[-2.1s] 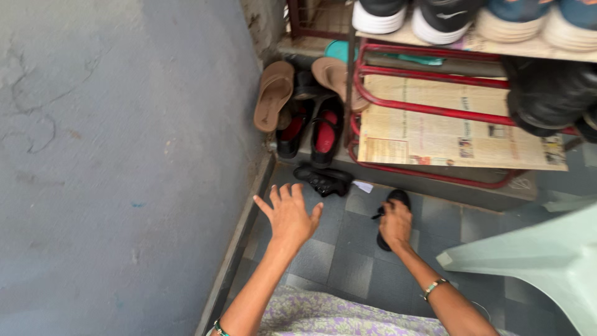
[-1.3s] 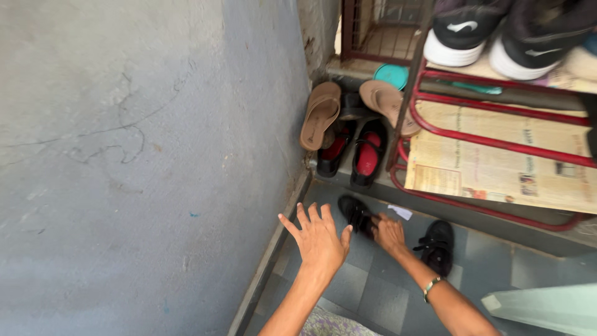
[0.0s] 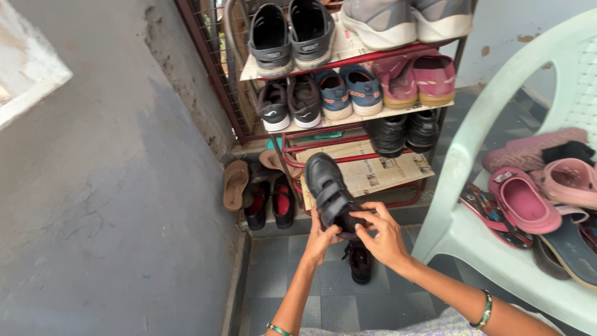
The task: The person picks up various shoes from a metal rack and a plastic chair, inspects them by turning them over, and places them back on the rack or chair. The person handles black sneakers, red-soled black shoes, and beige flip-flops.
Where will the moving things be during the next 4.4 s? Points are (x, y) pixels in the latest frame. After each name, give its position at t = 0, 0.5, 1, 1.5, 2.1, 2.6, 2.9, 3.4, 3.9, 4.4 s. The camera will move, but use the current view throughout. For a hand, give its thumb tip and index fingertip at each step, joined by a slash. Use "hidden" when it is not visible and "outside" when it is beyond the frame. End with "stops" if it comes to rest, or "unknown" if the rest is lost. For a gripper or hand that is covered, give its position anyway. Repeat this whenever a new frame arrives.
black velcro sneaker: (332, 196) (337, 190) (339, 188) (333, 186) (328, 191) (284, 192) (318, 187) (333, 196) (340, 195) (336, 192)
dark insole: hidden hidden hidden (358, 212) (364, 213) (371, 212) (382, 177) (383, 219) (368, 225) (365, 223)
left hand: (338, 228)/(319, 200) (351, 223)/(323, 196) (351, 223)/(325, 200) (345, 219)/(321, 194) (335, 222)/(303, 193) (293, 221)/(261, 204) (328, 217)/(298, 197) (337, 226)/(301, 201) (345, 229)/(311, 204) (344, 223)/(308, 200)
right hand: (358, 225)/(352, 212) (361, 222)/(357, 212) (352, 214)/(354, 207) (360, 201)/(350, 206) (370, 213)/(371, 222) (389, 217)/(395, 226) (399, 185)/(400, 195) (400, 200)/(399, 184) (387, 207)/(382, 193) (383, 207)/(376, 189)

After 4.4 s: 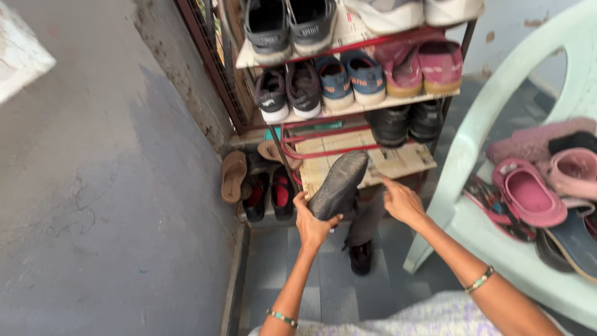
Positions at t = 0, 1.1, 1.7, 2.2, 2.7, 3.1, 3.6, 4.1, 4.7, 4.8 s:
black velcro sneaker: (339, 187) (336, 183) (355, 147) (364, 142) (366, 160) (338, 185) (301, 182) (302, 184) (291, 184) (294, 182)
dark insole: (367, 217) (338, 203) hidden hidden (370, 101) (357, 134) (344, 166) (337, 187) (339, 194) (327, 210)
left hand: (345, 217)/(309, 193) (314, 201)/(345, 204) (312, 174)/(296, 163) (318, 171)/(322, 154) (348, 192)/(333, 148) (341, 208)/(328, 193) (296, 201)/(311, 193) (295, 202)/(309, 195) (264, 197)/(296, 186) (268, 196)/(299, 185)
right hand: (384, 200)/(378, 182) (346, 198)/(360, 179) (370, 171)/(377, 145) (373, 161)/(390, 130) (371, 176)/(387, 149) (351, 191)/(356, 169) (370, 179)/(371, 165) (331, 217)/(330, 187) (352, 212)/(349, 210) (343, 219)/(351, 230)

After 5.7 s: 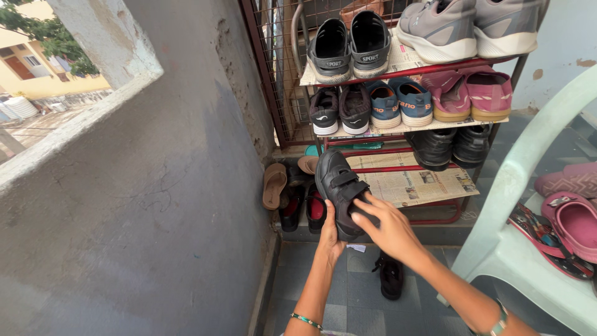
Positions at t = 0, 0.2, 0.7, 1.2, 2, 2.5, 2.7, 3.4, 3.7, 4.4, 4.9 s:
black velcro sneaker: (341, 191) (332, 189) (349, 193) (351, 197) (373, 197) (346, 235) (341, 233) (348, 228) (467, 204) outside outside
black velcro sneaker: (391, 274) (391, 274) (391, 274) (391, 274) (391, 274) (391, 274) (391, 274) (386, 246) (470, 196) (570, 189) (525, 182)
left hand: (325, 201)/(348, 199) (320, 200)/(344, 196) (335, 203)/(354, 207) (336, 206)/(353, 208) (357, 224)/(361, 225) (352, 270)/(349, 272) (351, 275)/(345, 273) (357, 270)/(356, 267) (415, 256)/(409, 240) (514, 241)/(483, 234) (491, 228)/(489, 219)
right hand: (355, 218)/(357, 200) (372, 239)/(371, 227) (360, 220)/(361, 214) (371, 232)/(361, 231) (372, 259)/(379, 247) (376, 244)/(378, 240) (381, 262)/(395, 272) (408, 260)/(411, 255) (502, 235)/(492, 234) (593, 226)/(577, 225) (540, 224)/(544, 204)

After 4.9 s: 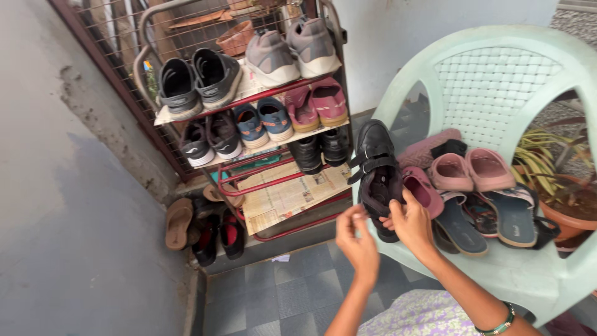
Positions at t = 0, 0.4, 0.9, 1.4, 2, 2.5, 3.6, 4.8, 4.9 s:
black velcro sneaker: (378, 170) (351, 158) (357, 167) (352, 205) (352, 211) (327, 196) (335, 214) (330, 200) (342, 192)
left hand: (358, 216)/(358, 208) (356, 180)/(353, 172) (330, 179)/(341, 175) (348, 204)/(354, 201) (293, 186)/(342, 197) (263, 175)/(316, 185) (299, 180)/(335, 206) (287, 189)/(324, 184) (299, 184)/(335, 176)
right hand: (392, 202)/(394, 184) (359, 203)/(374, 176) (364, 212)/(367, 200) (350, 189)/(348, 181) (352, 190)/(352, 185) (333, 213)/(327, 205) (340, 204)/(339, 199) (364, 191)/(371, 182) (358, 201)/(369, 178)

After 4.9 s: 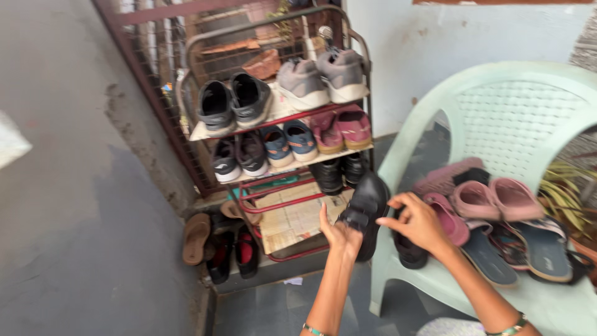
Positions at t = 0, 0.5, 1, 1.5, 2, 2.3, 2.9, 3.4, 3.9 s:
black velcro sneaker: (410, 248) (410, 248) (406, 229) (331, 231) (268, 235) (271, 226) (277, 216) (280, 192) (277, 190)
black velcro sneaker: (362, 214) (426, 162) (445, 179) (372, 187) (311, 227) (307, 220) (306, 211) (306, 187) (303, 184)
left hand: (322, 203)/(357, 198) (391, 164)/(421, 163) (405, 239)/(394, 243) (328, 253)/(323, 247) (278, 261)/(263, 259) (282, 259)/(264, 249) (283, 237)/(268, 236) (280, 188)/(266, 199) (283, 188)/(262, 194)
right hand: (381, 223)/(392, 201) (421, 206)/(450, 168) (442, 198)/(454, 190) (397, 218)/(389, 199) (326, 252)/(329, 233) (318, 257)/(327, 228) (314, 236)/(318, 231) (307, 186)/(312, 192) (300, 195)/(320, 181)

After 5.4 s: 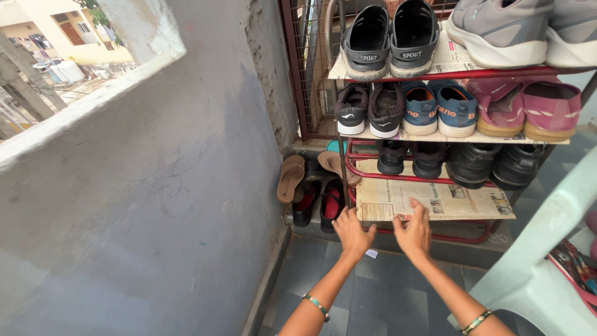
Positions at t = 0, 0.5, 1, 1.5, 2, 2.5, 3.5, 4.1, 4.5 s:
black strap shoe with red lining: (332, 204) (332, 204) (329, 207) (328, 223) (346, 203) (337, 211) (350, 201) stops
left hand: (374, 227)/(354, 208) (315, 230)/(300, 221) (294, 233)/(279, 224) (308, 236)/(294, 227) (346, 228)/(328, 237) (337, 227)/(337, 230) (349, 231)/(344, 227) (353, 237)/(348, 236) (353, 240)/(349, 239)
right hand: (396, 216)/(412, 198) (353, 248)/(354, 241) (330, 239)/(330, 217) (332, 241)/(332, 233) (367, 261)/(362, 253) (364, 253)/(369, 243) (365, 233)/(377, 224) (349, 226)/(377, 220) (362, 242)/(381, 230)

